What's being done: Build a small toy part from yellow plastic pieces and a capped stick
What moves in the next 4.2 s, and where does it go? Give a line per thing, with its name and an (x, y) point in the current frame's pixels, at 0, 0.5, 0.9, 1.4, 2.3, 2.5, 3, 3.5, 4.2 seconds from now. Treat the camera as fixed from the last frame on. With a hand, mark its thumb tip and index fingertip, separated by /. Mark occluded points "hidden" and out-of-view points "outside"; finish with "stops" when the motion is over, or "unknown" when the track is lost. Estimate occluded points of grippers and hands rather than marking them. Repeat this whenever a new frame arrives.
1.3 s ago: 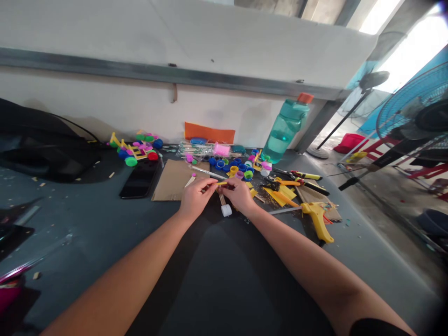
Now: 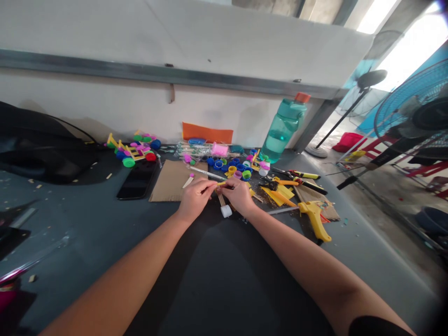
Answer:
white-capped wooden stick with yellow crosspiece: (223, 201) (225, 196) (226, 195) (230, 190) (222, 199) (222, 201) stops
left hand: (215, 185)/(218, 185) (208, 182)/(210, 173) (215, 185)/(217, 179) (215, 184)/(217, 185) (205, 181)/(208, 175) (205, 183)/(209, 176) (200, 189)/(210, 176) (200, 190)/(208, 174) (209, 188)/(212, 177)
right hand: (219, 188)/(219, 191) (220, 182)/(222, 184) (220, 180)/(223, 183) (223, 177)/(224, 181) (217, 187)/(218, 187) (218, 191)/(219, 192) (224, 191)/(224, 185) (216, 213)/(224, 213) (223, 191)/(227, 183)

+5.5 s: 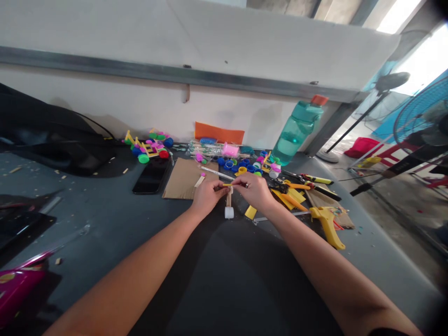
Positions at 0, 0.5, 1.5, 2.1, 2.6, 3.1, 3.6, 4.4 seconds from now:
left hand: (230, 189)/(226, 192) (224, 184)/(225, 181) (222, 182)/(224, 183) (217, 178)/(215, 179) (202, 171)/(206, 184) (151, 140)/(154, 148) unknown
right hand: (235, 185)/(232, 187) (236, 184)/(232, 187) (234, 187)/(232, 184) (238, 190)/(234, 178) (233, 191)/(233, 178) (229, 193)/(226, 186) stops

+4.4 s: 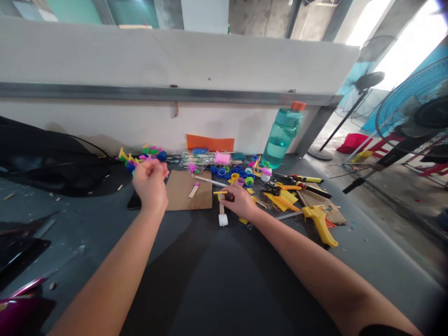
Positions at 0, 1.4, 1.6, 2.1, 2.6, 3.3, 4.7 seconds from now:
left hand: (162, 164)/(160, 165) (217, 194)/(219, 194) (217, 194)/(220, 194) (216, 194)/(219, 194) (216, 194)/(219, 194) (217, 194)/(219, 195) (220, 197)/(219, 187)

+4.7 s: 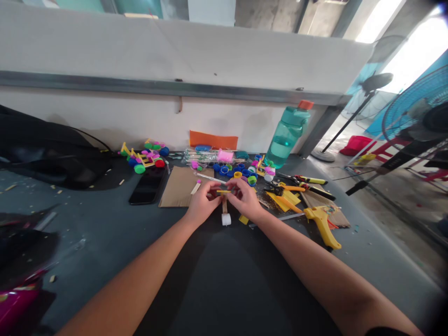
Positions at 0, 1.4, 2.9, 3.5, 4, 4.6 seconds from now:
flat yellow plastic strip: (244, 219) (244, 219) (244, 219) (244, 219) (258, 199) (243, 203)
left hand: (223, 195)/(222, 185) (225, 195)/(223, 184) (199, 180)/(203, 184) (191, 202)/(189, 197) (190, 210)/(190, 203) (192, 210)/(193, 205)
right hand: (228, 194)/(225, 187) (228, 192)/(226, 193) (265, 150)/(262, 143) (257, 214)/(242, 205) (256, 197)/(251, 196) (250, 202)/(247, 204)

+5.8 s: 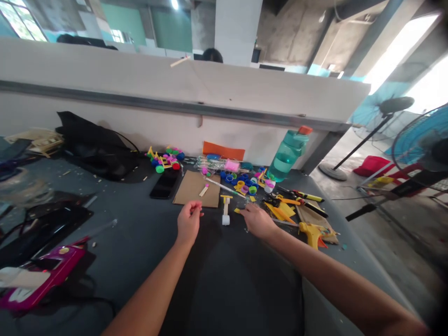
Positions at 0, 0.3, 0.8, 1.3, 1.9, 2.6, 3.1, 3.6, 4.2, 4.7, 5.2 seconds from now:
left hand: (200, 206)/(201, 204) (201, 207)/(202, 205) (200, 208)/(202, 206) (202, 210)/(207, 207) (204, 210)/(209, 209) (205, 211)/(211, 209) (205, 211)/(211, 210) (207, 208)/(208, 209) (221, 199)/(221, 189) (224, 197)/(227, 193) (223, 196)/(225, 190)
right hand: (246, 218)/(241, 218) (243, 218)/(235, 217) (246, 212)/(239, 211) (246, 212)/(239, 208) (245, 216)/(237, 209) (243, 216)/(237, 207) (242, 217)/(233, 207) (238, 210)/(237, 212) (241, 210)/(241, 199) (225, 220)/(228, 202) (226, 221)/(229, 202)

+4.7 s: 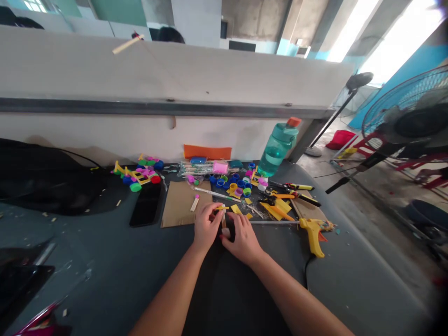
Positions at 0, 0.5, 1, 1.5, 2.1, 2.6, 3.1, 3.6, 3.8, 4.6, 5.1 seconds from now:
right hand: (226, 235)/(225, 214) (226, 235)/(226, 214) (241, 219)/(238, 208) (232, 209)/(228, 211) (230, 211)/(228, 205) (233, 209)/(229, 207) (233, 212)/(229, 207) (230, 214)/(224, 213) (232, 213)/(227, 209) (234, 208)/(229, 206) (231, 210)/(227, 207)

